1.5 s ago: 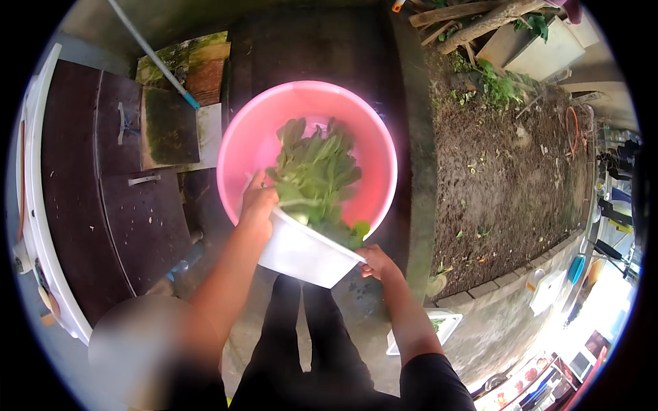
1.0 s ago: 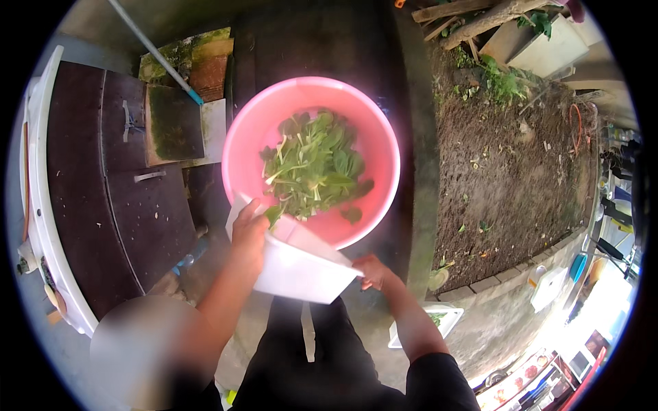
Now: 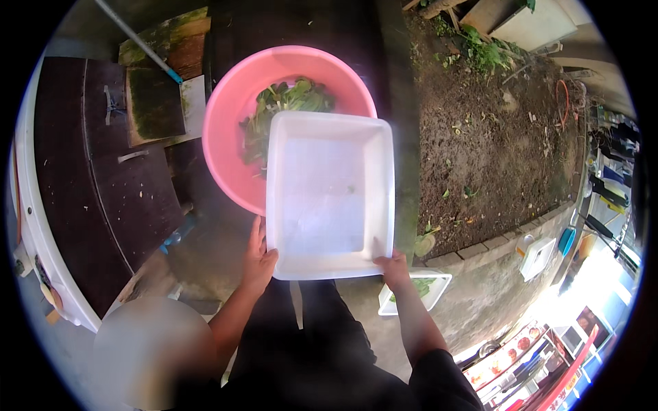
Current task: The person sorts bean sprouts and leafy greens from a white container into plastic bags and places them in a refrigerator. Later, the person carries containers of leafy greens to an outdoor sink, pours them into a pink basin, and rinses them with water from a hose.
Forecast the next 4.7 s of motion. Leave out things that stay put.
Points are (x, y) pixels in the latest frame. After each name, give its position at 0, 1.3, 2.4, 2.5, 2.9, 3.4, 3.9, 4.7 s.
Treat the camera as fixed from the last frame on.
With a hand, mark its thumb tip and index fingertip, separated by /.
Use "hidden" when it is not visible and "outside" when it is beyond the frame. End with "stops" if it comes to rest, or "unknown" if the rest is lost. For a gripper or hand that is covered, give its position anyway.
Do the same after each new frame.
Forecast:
orange hose with white tip: hidden hidden hidden hidden hidden (24, 230) (66, 262) (55, 221)
left hand: (274, 252)/(257, 218) (60, 303)/(67, 307) (81, 297)/(85, 303) (81, 297)/(83, 303) (80, 297)/(81, 304) (71, 294)/(69, 290) (36, 245)/(39, 245) (29, 234)/(32, 238)
right hand: (376, 260)/(375, 244) (61, 106)/(75, 75) (22, 173)/(19, 174) (24, 171)/(23, 174) unknown

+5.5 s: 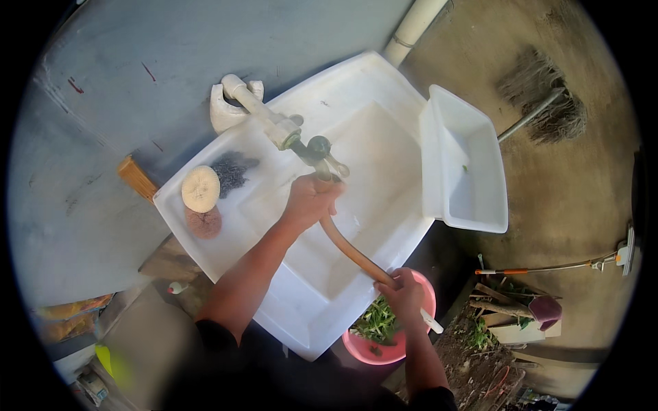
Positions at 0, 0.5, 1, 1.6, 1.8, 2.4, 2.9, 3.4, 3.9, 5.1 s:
white rectangular plastic tub: (465, 161) (465, 161) (467, 167) (539, 317) (498, 389) (440, 394) (429, 357) (429, 343) (438, 336) (469, 325)
orange hose with white tip: (370, 267) (382, 260) (403, 276) stops
green faucet handle: (322, 149) (322, 149) (321, 159) (339, 149) (325, 148) (323, 143) (322, 153) (321, 164) stops
left hand: (341, 186)/(337, 197) (310, 199)/(298, 175) (334, 171)/(321, 166) (337, 152)/(312, 150) (336, 144)/(313, 142) (332, 132)/(313, 127) (353, 163)/(354, 144) (354, 329)/(367, 319) (351, 323)/(359, 317) (355, 322)/(361, 321)
right hand: (380, 285)/(394, 276) (386, 274)/(401, 270) (474, 210)/(466, 221) (514, 366)/(519, 354) outside/(467, 410) (407, 410)/outside (397, 384)/(407, 379) (394, 374)/(403, 366) (403, 369)/(411, 362) (463, 343)/(472, 351)

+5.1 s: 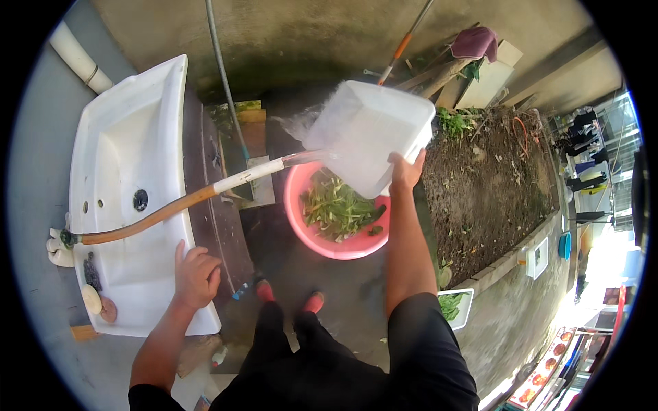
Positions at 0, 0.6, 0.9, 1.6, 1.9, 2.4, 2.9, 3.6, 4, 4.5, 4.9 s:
white rectangular plastic tub: (370, 136) (405, 184) (373, 180) (379, 187) (378, 180) (377, 171) (374, 173) (367, 176) (388, 178) (387, 178) (357, 119)
left hand: (215, 271)/(217, 265) (213, 273)/(216, 267) (213, 271)/(216, 267) (303, 244)/(308, 234) (360, 202)/(350, 187) (356, 182)/(340, 167) (367, 203)/(351, 191) (354, 195)/(350, 198) (371, 220)/(368, 219) (253, 239)/(249, 232) (214, 261)/(213, 246)
right hand: (392, 156)/(421, 149) (422, 221)/(437, 210) (392, 230)/(401, 215) (384, 247)/(400, 230) (389, 243)/(395, 228) (403, 231)/(403, 214) (398, 229)/(400, 214) (395, 230)/(395, 214) (414, 227)/(414, 213) (412, 223)/(404, 211) (384, 141)/(396, 128)

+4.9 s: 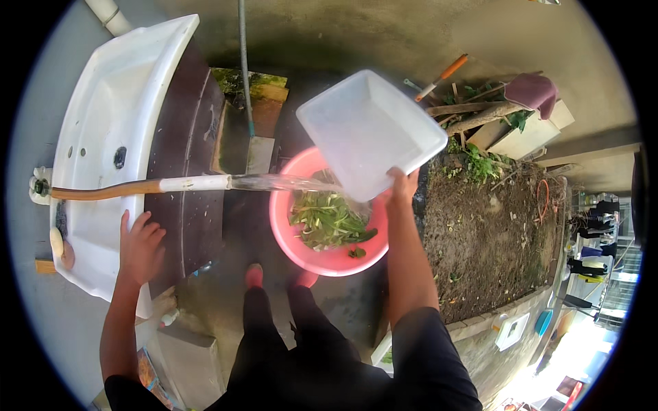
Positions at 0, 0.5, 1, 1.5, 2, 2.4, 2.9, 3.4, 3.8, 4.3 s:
white rectangular plastic tub: (370, 134) (429, 190) (435, 229) (361, 167) (372, 158) (365, 160) (368, 169) (391, 158) (397, 160) (380, 173)
left hand: (160, 251)/(161, 236) (159, 249)/(160, 238) (158, 247)/(158, 238) (164, 248)/(163, 239) (162, 246)/(161, 239) (159, 245)/(159, 240) (161, 245)/(160, 238) (295, 246)/(315, 231) (324, 224)/(340, 214) (329, 220)/(329, 212)
right hand: (391, 171)/(413, 158) (435, 205)/(467, 198) (440, 269)/(434, 266) (350, 223)/(340, 210) (331, 206)/(327, 189) (317, 200)/(312, 188) (325, 221)/(323, 207) (351, 223)/(368, 216) (367, 226)/(384, 219) (365, 244)/(375, 233)

